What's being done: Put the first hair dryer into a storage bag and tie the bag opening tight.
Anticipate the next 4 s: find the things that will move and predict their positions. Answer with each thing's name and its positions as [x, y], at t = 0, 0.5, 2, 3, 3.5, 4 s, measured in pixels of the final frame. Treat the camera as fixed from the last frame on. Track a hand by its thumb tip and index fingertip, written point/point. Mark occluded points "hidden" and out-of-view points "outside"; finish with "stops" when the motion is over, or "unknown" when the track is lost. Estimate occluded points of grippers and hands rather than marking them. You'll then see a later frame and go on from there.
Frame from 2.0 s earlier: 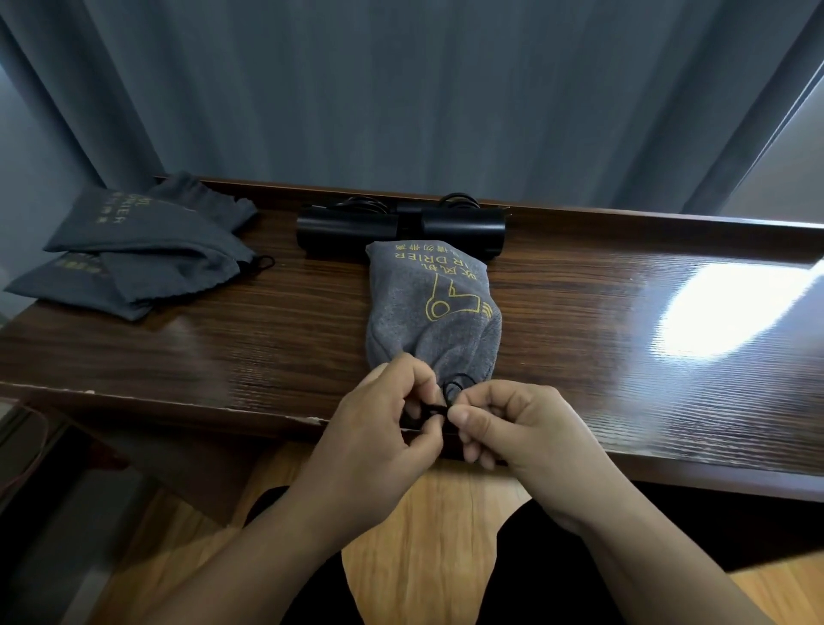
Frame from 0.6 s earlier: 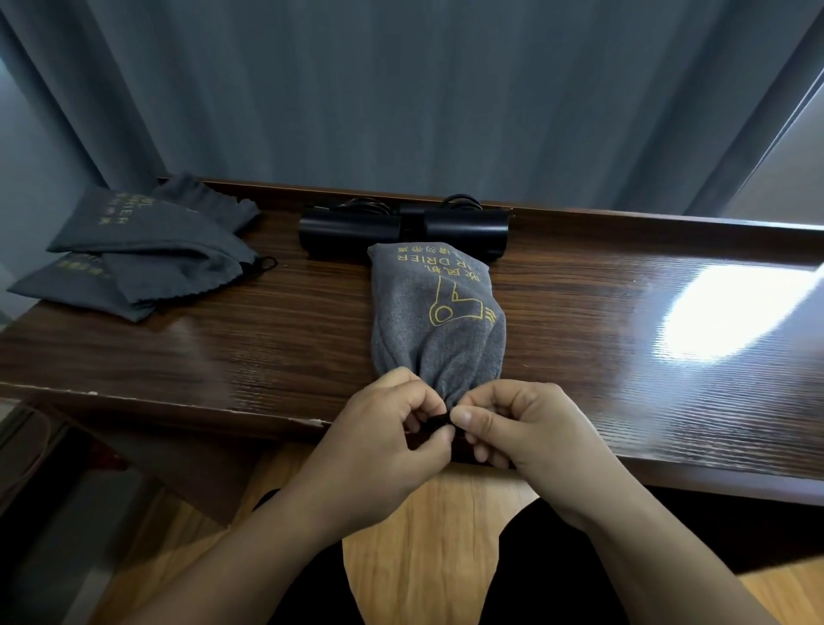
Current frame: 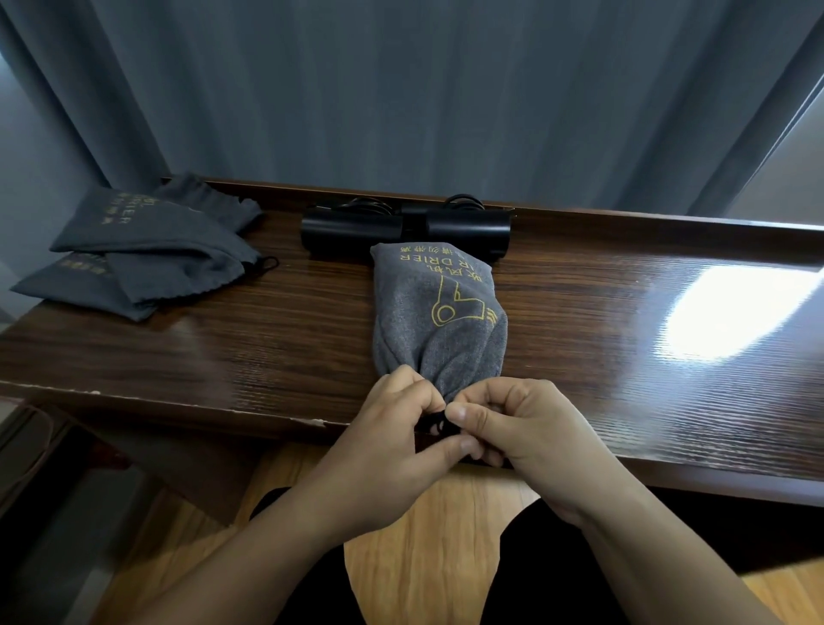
grey drawstring storage bag: [439, 318] [439, 317] [430, 319] [438, 315] [444, 318] [468, 298]
left hand: [479, 443]/[444, 435] [438, 414]/[441, 412] [403, 399]/[408, 408] [405, 363]/[352, 416] [405, 355]/[411, 337] [453, 332]/[455, 292]
right hand: [445, 406]/[447, 424] [450, 398]/[457, 417] [440, 389]/[448, 407] [491, 388]/[503, 405] [480, 385]/[495, 388] [535, 341]/[514, 277]

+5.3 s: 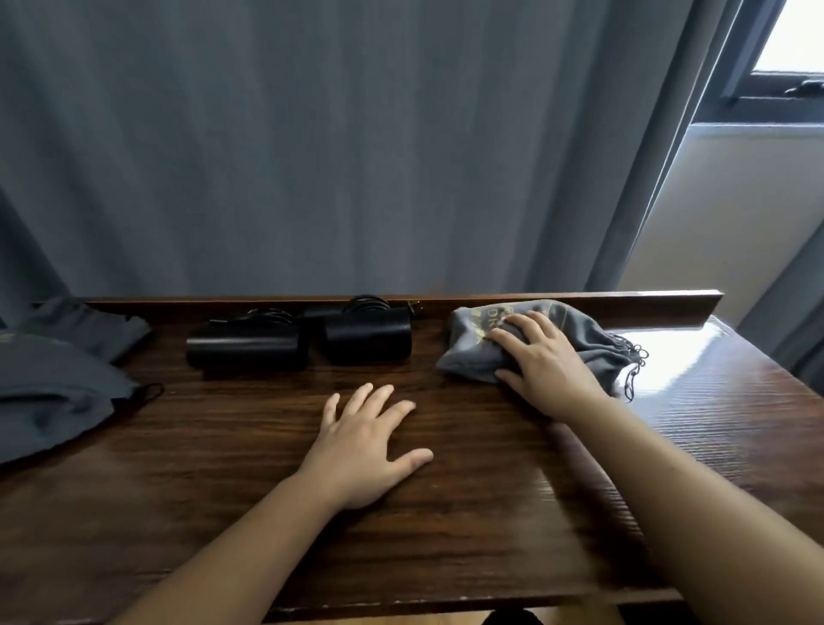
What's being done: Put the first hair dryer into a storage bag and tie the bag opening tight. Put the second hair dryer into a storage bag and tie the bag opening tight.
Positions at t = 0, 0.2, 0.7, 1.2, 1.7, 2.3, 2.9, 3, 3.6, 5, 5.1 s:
grey drawstring storage bag: [45, 387] [45, 387] [45, 387] outside [82, 263] [228, 424] [174, 421] [167, 412] [177, 406] [182, 420] [182, 420]
black hair dryer: [367, 332] [367, 332] [367, 332] [367, 332] [367, 332] [367, 332] [367, 332] [367, 332] [356, 333] [402, 459] [402, 458]
left hand: [428, 446]/[412, 395] [428, 447]/[411, 399] [289, 407]/[290, 385] [61, 404]/[72, 390] outside [160, 449]/[185, 408] [71, 408]/[82, 388] [66, 394]/[68, 365] [262, 480]/[265, 436] [391, 503]/[394, 408] [388, 498]/[392, 408]
right hand: [498, 377]/[494, 333] [494, 368]/[491, 326] [348, 427]/[355, 384] [329, 431]/[335, 392] [320, 406]/[332, 363] [304, 428]/[331, 398] [274, 438]/[263, 400] [259, 435]/[255, 410] [371, 356]/[360, 297] [390, 366]/[351, 366] [380, 372]/[347, 378]

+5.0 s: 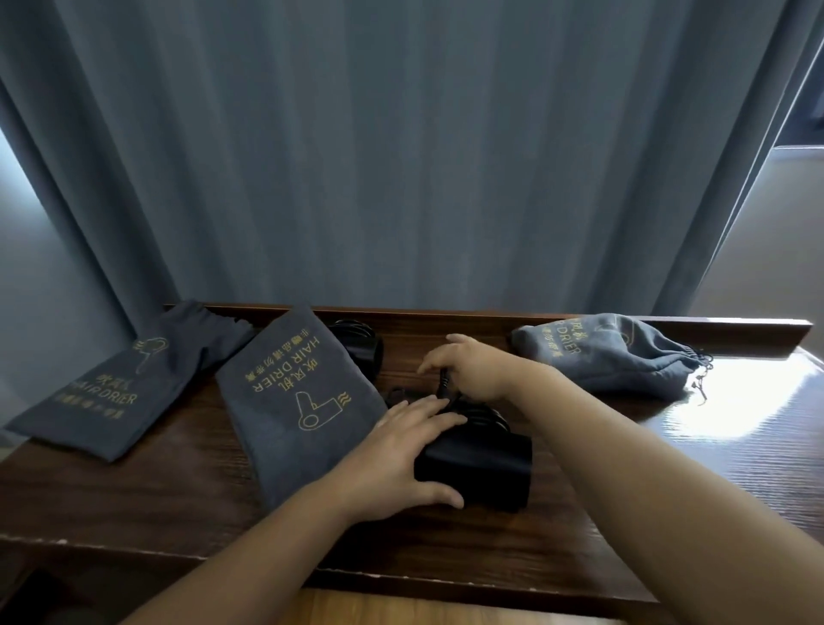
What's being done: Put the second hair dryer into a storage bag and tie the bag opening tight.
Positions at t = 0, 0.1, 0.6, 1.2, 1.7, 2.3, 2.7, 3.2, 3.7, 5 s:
grey drawstring storage bag: [299, 402] [299, 402] [299, 402] [299, 402] [303, 405] [293, 384] [266, 392] [241, 435] [281, 416] [403, 421]
black hair dryer: [472, 457] [473, 457] [463, 440] [478, 433] [478, 438] [440, 479] [420, 446] [387, 479] [409, 451] hidden
left hand: [467, 491]/[469, 409] [464, 488]/[467, 408] [455, 466]/[456, 393] [468, 458]/[470, 384] [330, 501]/[325, 475] [301, 388]/[306, 399] [339, 409]/[345, 406] [359, 386]/[365, 393] [380, 408]/[384, 415] [417, 522]/[435, 463]
right hand: [461, 374]/[424, 371] [452, 378]/[421, 382] [514, 414]/[512, 411] [482, 483]/[494, 399] [494, 493]/[496, 406] [473, 551]/[452, 432] [435, 511]/[439, 419] [396, 551]/[388, 449] [390, 492]/[413, 412] [479, 493]/[468, 462]

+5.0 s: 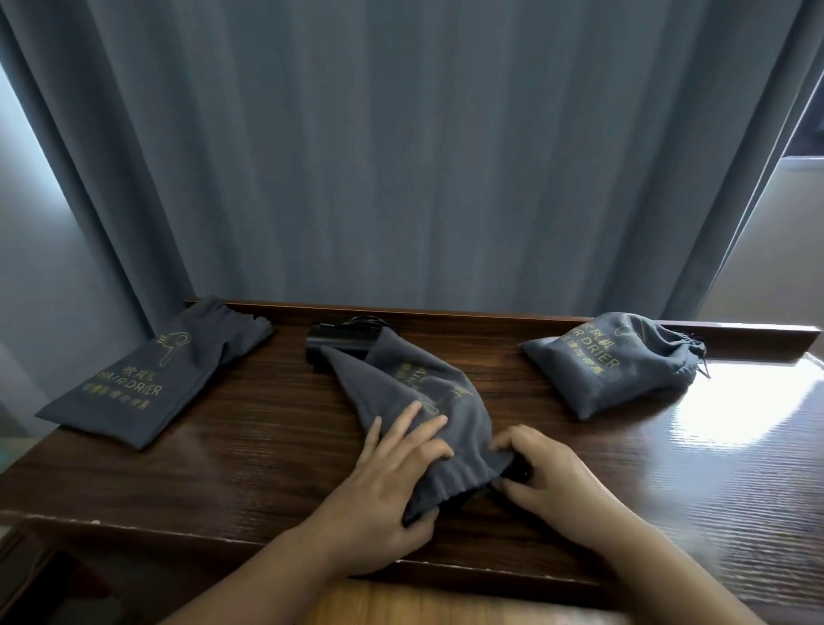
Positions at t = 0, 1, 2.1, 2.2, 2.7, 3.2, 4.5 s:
grey drawstring storage bag: [425, 412] [460, 377] [465, 333] [462, 351] [453, 408] [456, 413] [460, 409]
left hand: [437, 510]/[455, 454] [397, 394]/[408, 409] [415, 301]/[423, 309] [413, 343]/[423, 349] [380, 475]/[347, 487] [337, 461]/[310, 486] [442, 481]/[419, 486]
right hand: [496, 485]/[486, 454] [517, 415]/[545, 442] [555, 287]/[553, 302] [555, 337]/[552, 364] [541, 473]/[555, 496] [579, 476]/[574, 486] [473, 512]/[498, 473]

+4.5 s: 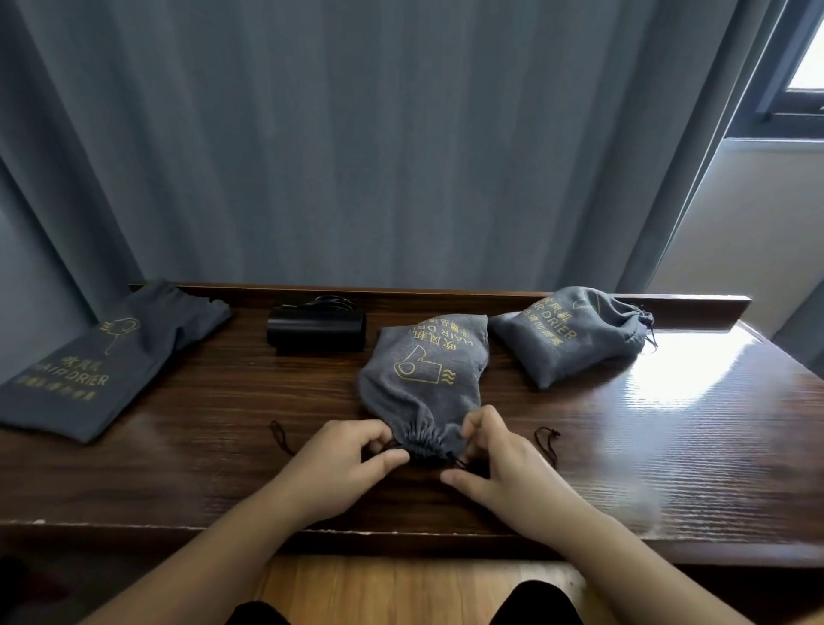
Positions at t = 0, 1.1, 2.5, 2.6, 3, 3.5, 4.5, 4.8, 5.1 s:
left hand: [410, 453]/[388, 460] [405, 460]/[396, 469] [405, 471]/[411, 505] [411, 477]/[413, 516] [414, 481]/[413, 534] [415, 483]/[427, 493] [410, 478]/[422, 508] [412, 472]/[430, 494] [409, 464]/[416, 494]
right hand: [441, 481]/[464, 442] [458, 455]/[486, 479] [474, 480]/[456, 473] [489, 449]/[462, 442] [428, 474]/[411, 473] [490, 412]/[482, 442] [432, 510]/[435, 497] [449, 492]/[444, 483] [464, 477]/[473, 479]

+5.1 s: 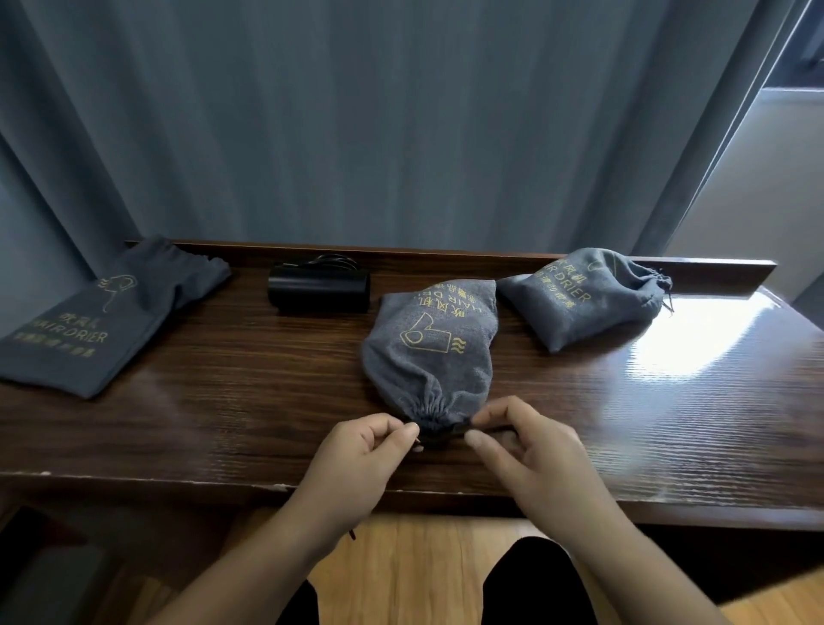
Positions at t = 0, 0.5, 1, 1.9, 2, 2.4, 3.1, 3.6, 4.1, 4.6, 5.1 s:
left hand: [414, 424]/[421, 454] [436, 441]/[411, 440] [431, 420]/[424, 443] [437, 428]/[443, 448] [449, 439]/[445, 449] [446, 426]/[454, 431] [430, 431]/[438, 444] [418, 435]/[445, 442] [440, 441]/[440, 435] [439, 444]/[449, 434] [441, 430]/[444, 428]
right hand: [470, 438]/[479, 440] [449, 469]/[486, 419] [441, 432]/[467, 410] [481, 418]/[484, 459] [480, 431]/[475, 463] [456, 494]/[444, 501] [469, 465]/[473, 470] [460, 438]/[454, 449] [455, 431]/[447, 442] [459, 433]/[447, 442] [430, 461]/[462, 402]

